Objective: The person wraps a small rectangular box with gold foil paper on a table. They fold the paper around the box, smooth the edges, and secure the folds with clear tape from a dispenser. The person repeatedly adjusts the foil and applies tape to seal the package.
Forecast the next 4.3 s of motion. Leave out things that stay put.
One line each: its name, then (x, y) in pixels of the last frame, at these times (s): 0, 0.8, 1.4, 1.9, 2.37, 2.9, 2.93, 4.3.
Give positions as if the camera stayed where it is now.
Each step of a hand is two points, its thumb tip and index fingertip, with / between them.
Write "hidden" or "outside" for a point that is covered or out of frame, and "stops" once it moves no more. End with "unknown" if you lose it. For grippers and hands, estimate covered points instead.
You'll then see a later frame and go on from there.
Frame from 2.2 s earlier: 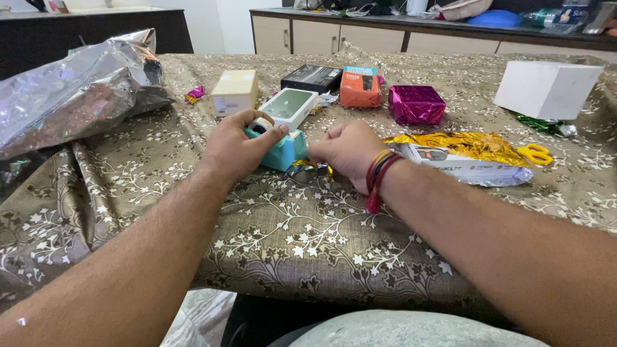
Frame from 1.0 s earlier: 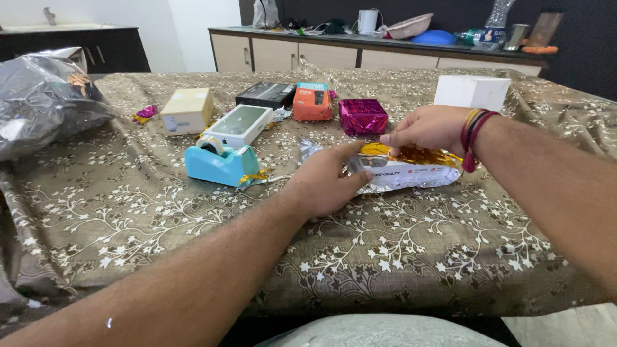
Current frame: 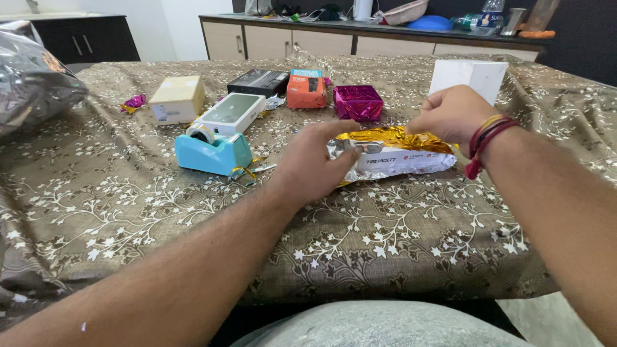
piece of clear tape: hidden hidden (213, 134) (245, 152) (246, 161) (405, 118) (405, 121) (416, 117)
left hand: (356, 155)/(356, 127) (200, 121)/(204, 126) (197, 122)/(199, 125) (212, 130)/(200, 125) (224, 139)/(196, 125) (251, 104)/(242, 89) (270, 105)/(258, 88) (367, 152)/(350, 130)
right hand: (405, 129)/(422, 126) (234, 137)/(235, 138) (218, 132)/(223, 136) (249, 140)/(252, 145) (249, 162)/(256, 166) (396, 111)/(401, 124) (398, 114)/(402, 126) (419, 112)/(428, 116)

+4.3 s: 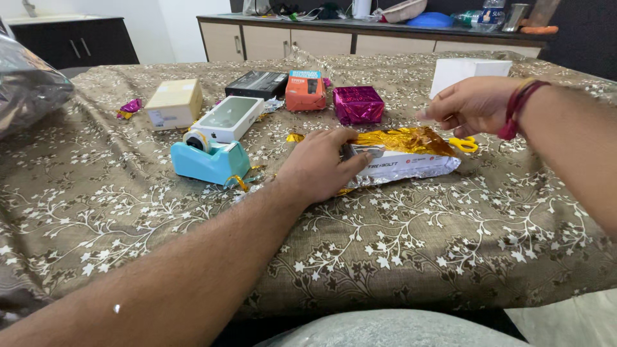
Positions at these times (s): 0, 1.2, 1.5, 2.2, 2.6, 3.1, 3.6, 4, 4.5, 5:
white Fire-Boltt box: (397, 161) (392, 166) (390, 164) (390, 165) (390, 166) (389, 166) (378, 164) stops
gold foil wrapping paper: (400, 141) (391, 145) (389, 144) (394, 147) (394, 146) (393, 146) (381, 143) stops
piece of clear tape: (420, 120) (421, 146) (414, 143) (409, 140) (407, 144) hidden hidden hidden hidden hidden
left hand: (369, 158)/(351, 136) (355, 160)/(347, 147) (355, 159)/(346, 148) (355, 163)/(347, 149) (355, 162)/(346, 150) (356, 161)/(347, 147) (310, 115)/(311, 105) (178, 125)/(188, 110) (193, 126)/(191, 133) (197, 129)/(197, 134)
right hand: (422, 115)/(432, 119) (429, 149)/(419, 137) (417, 142)/(411, 142) (411, 144)/(412, 137) (405, 150)/(412, 136) (408, 135)/(427, 140) (405, 103)/(420, 106) (292, 152)/(283, 146) (217, 138)/(215, 145) (225, 125)/(230, 128)

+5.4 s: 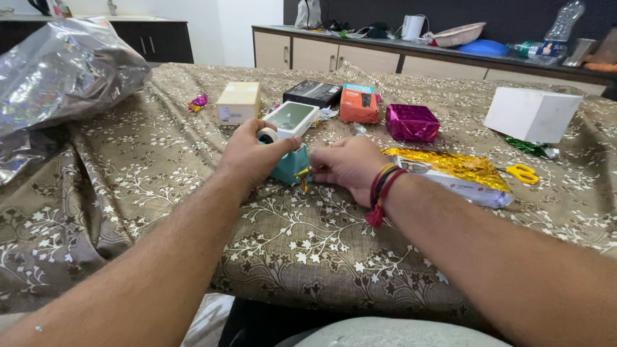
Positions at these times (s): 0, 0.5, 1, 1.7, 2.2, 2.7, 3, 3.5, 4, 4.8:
light blue tape dispenser: (287, 164) (287, 164) (261, 153) (247, 154) stops
white Fire-Boltt box: (453, 181) (450, 182) (447, 182) (415, 189) (427, 191) (426, 190) (422, 190) (416, 191) stops
gold foil wrapping paper: (453, 165) (453, 165) (444, 163) (422, 170) (428, 166) (429, 169) (421, 164) stops
piece of clear tape: (309, 162) (349, 132) (391, 131) (451, 129) (433, 183) (447, 169) (423, 173) (413, 179) (413, 185) (416, 186)
left hand: (296, 144)/(272, 133) (310, 161)/(274, 123) (281, 154)/(244, 113) (408, 163)/(407, 155) (414, 183)/(412, 173) (397, 184)/(406, 168) (393, 184)/(406, 168) (398, 177)/(405, 168) (407, 178)/(403, 169) (407, 180)/(402, 169)
right hand: (310, 157)/(315, 161) (360, 123)/(359, 128) (454, 192)/(453, 132) (462, 131)/(453, 126) (437, 192)/(440, 142) (450, 166)/(444, 173) (425, 176)/(429, 183) (419, 184)/(431, 187) (423, 193)/(431, 192) (422, 193)/(437, 190)

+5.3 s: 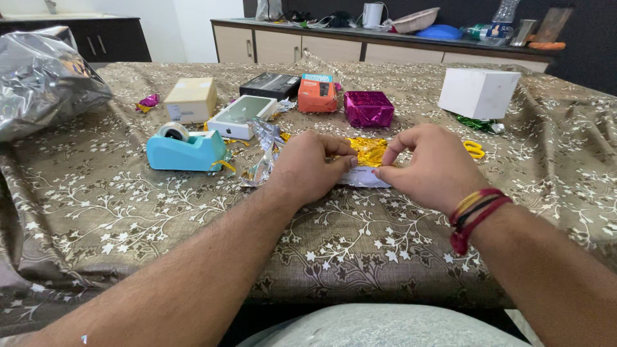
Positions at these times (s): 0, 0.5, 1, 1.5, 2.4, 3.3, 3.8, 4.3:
white Fire-Boltt box: (357, 175) (354, 175) (353, 177) (352, 177) (353, 176) (353, 175) (275, 176) (275, 176)
gold foil wrapping paper: (365, 151) (361, 150) (359, 148) (362, 151) (363, 151) (362, 153) (268, 173) (268, 173)
left hand: (351, 164)/(348, 154) (344, 162)/(350, 155) (348, 166)/(348, 156) (350, 169)/(348, 157) (350, 168)/(348, 156) (346, 158)/(351, 141) (161, 112)/(162, 103) (171, 123)/(164, 126)
right hand: (382, 177)/(395, 172) (369, 169)/(375, 168) (365, 169)/(375, 171) (371, 179)/(375, 176) (373, 173)/(404, 185) (384, 169)/(393, 145) (377, 146)/(385, 135) (195, 138)/(197, 116)

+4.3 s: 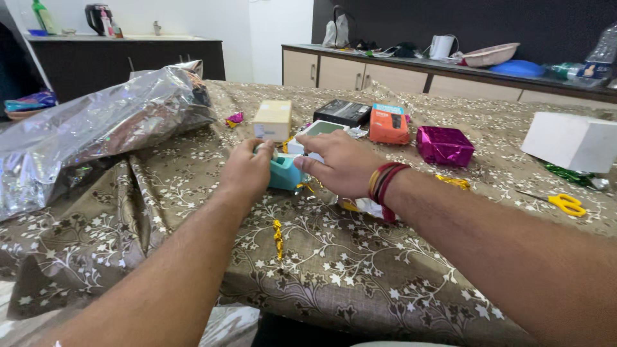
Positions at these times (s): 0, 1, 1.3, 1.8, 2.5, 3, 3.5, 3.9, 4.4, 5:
light blue tape dispenser: (281, 171) (286, 173) (288, 175) (292, 170) (321, 178) stops
white Fire-Boltt box: (372, 205) (372, 205) (372, 205) (372, 205) (372, 205) (460, 212) (451, 209) (448, 210) stops
gold foil wrapping paper: (362, 202) (362, 202) (362, 202) (362, 202) (362, 202) (460, 192) (456, 188) stops
piece of clear tape: hidden (303, 154) (306, 158) (323, 131) (495, 192) (493, 199) (491, 206) (467, 205) (466, 212) (463, 207)
left hand: (269, 142)/(259, 142) (285, 152)/(260, 146) (297, 156)/(258, 146) (300, 154)/(259, 145) (298, 139)/(283, 127) (436, 206)/(437, 183) (420, 201)/(439, 181) (426, 208)/(439, 189) (425, 210)/(438, 189) (434, 208)/(436, 180)
right hand: (296, 160)/(296, 138) (314, 156)/(322, 164) (312, 157)/(317, 167) (325, 124)/(332, 132) (515, 181)/(505, 183) (505, 209)/(494, 189) (503, 209)/(491, 203) (475, 210)/(474, 210) (472, 214)/(474, 218) (467, 212)/(475, 218)

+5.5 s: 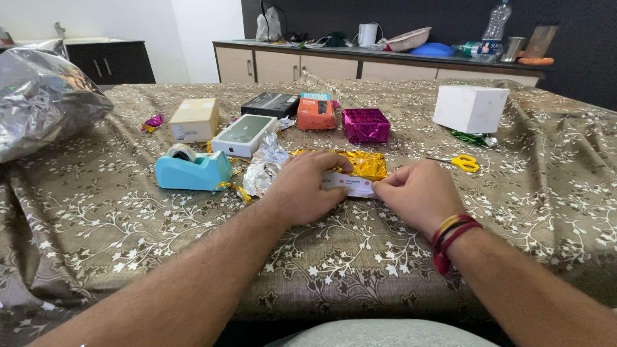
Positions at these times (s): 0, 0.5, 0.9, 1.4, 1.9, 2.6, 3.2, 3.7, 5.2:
left hand: (346, 193)/(347, 168) (345, 196)/(348, 171) (345, 195)/(348, 169) (344, 196)/(349, 171) (347, 197)/(348, 170) (343, 199)/(347, 170) (342, 200)/(347, 172) (341, 197)/(348, 170) (351, 197)/(352, 189)
right hand: (378, 188)/(385, 190) (384, 187)/(387, 195) (400, 181)/(376, 191) (424, 172)/(388, 195) (388, 169)/(393, 162) (371, 194)/(373, 158) (376, 194)/(375, 163) (390, 175)/(386, 149) (383, 187)/(376, 146)

